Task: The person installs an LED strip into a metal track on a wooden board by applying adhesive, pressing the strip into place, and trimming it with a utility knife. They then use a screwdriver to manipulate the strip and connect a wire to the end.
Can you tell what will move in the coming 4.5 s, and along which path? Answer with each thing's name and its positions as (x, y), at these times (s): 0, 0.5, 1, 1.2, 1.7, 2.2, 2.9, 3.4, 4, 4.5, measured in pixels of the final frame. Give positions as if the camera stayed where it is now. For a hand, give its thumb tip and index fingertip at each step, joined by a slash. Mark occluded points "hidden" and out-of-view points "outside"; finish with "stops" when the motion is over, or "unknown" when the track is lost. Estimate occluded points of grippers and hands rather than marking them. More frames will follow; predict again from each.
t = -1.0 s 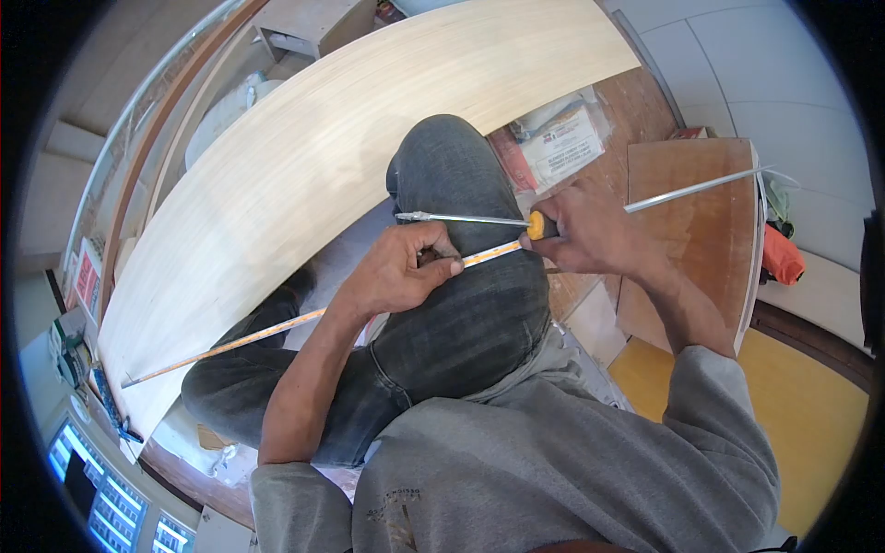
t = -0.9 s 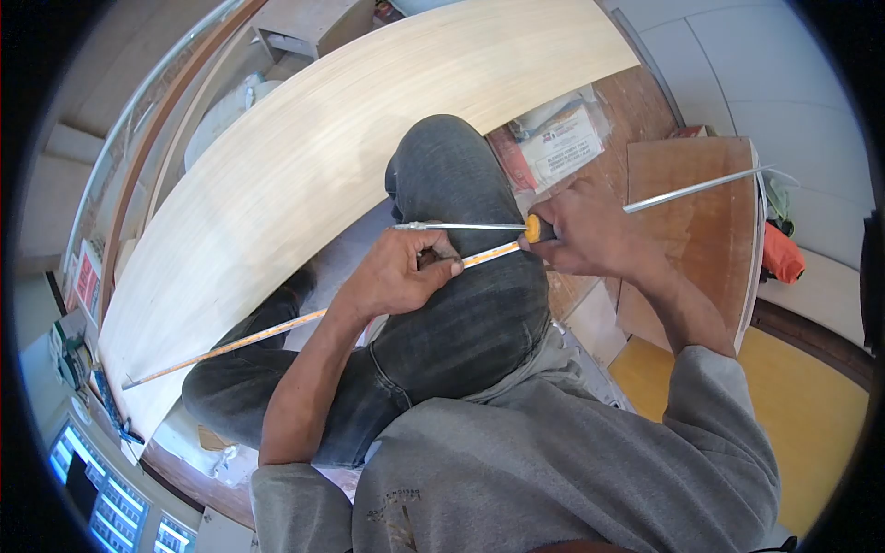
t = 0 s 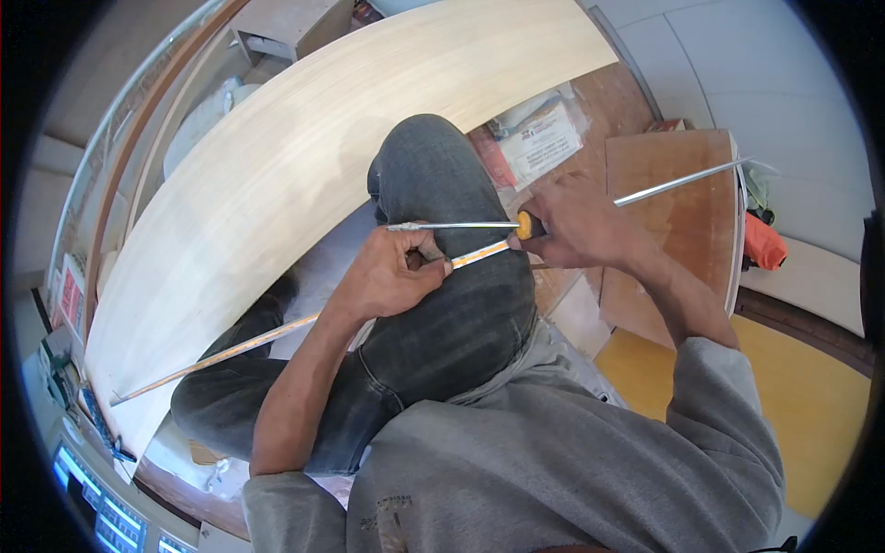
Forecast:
metal track with LED strip: (466, 259) (465, 258) (464, 259) (463, 258) (479, 249) (473, 236) (461, 242) (465, 240) (454, 249) (460, 245)
screwdriver with yellow and black handle: (513, 224) (511, 221) (507, 215) (502, 214) (514, 210) (495, 204) (491, 204) (531, 177) (543, 255) (563, 230)
left hand: (444, 268)/(431, 274) (447, 268)/(433, 273) (445, 266)/(426, 268) (444, 267)/(425, 271) (463, 254)/(453, 256) (456, 240)/(442, 244) (447, 249)/(454, 250) (444, 246)/(441, 245) (444, 245)/(443, 250) (443, 249)/(443, 254)
right hand: (520, 245)/(534, 227) (518, 248)/(543, 232) (513, 245)/(539, 226) (506, 244)/(525, 224) (520, 243)/(544, 218) (512, 237)/(526, 212) (499, 236)/(513, 191) (524, 217)/(532, 178) (545, 268)/(496, 236) (559, 248)/(495, 229)

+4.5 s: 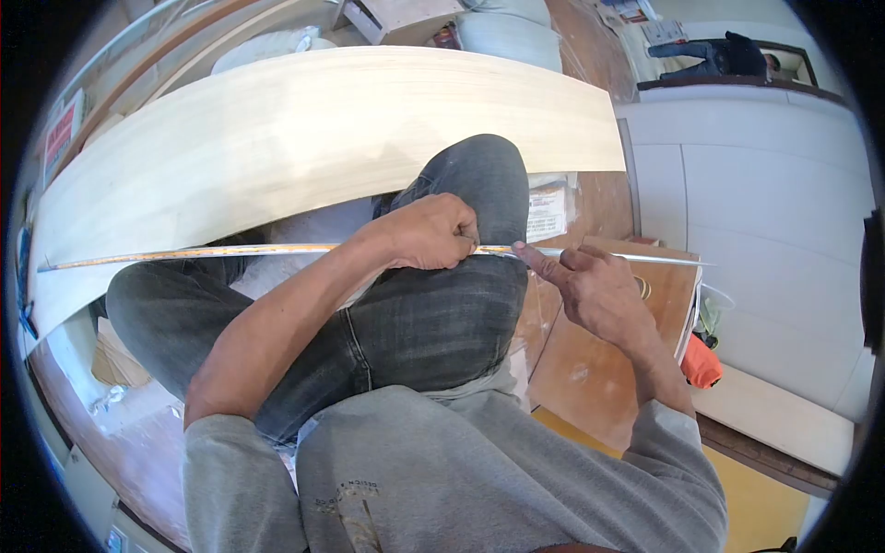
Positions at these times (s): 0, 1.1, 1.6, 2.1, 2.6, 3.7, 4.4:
metal track with LED strip: (483, 250) (481, 250) (481, 250) (470, 250) (469, 251) (449, 252) (441, 255)
screwdriver with yellow and black handle: (571, 265) (573, 270) (573, 269) (571, 272) (564, 263) (556, 267) (551, 262)
left hand: (468, 247)/(463, 253) (467, 249)/(462, 251) (467, 244)/(462, 249) (448, 251)/(463, 257) (451, 249)/(461, 256) (425, 255)/(466, 250) (439, 248)/(465, 249)
right hand: (560, 281)/(520, 246) (554, 278)/(524, 242) (557, 279)/(519, 243) (558, 290)/(512, 245) (552, 280)/(503, 239) (539, 278)/(491, 237) (524, 278)/(483, 242)

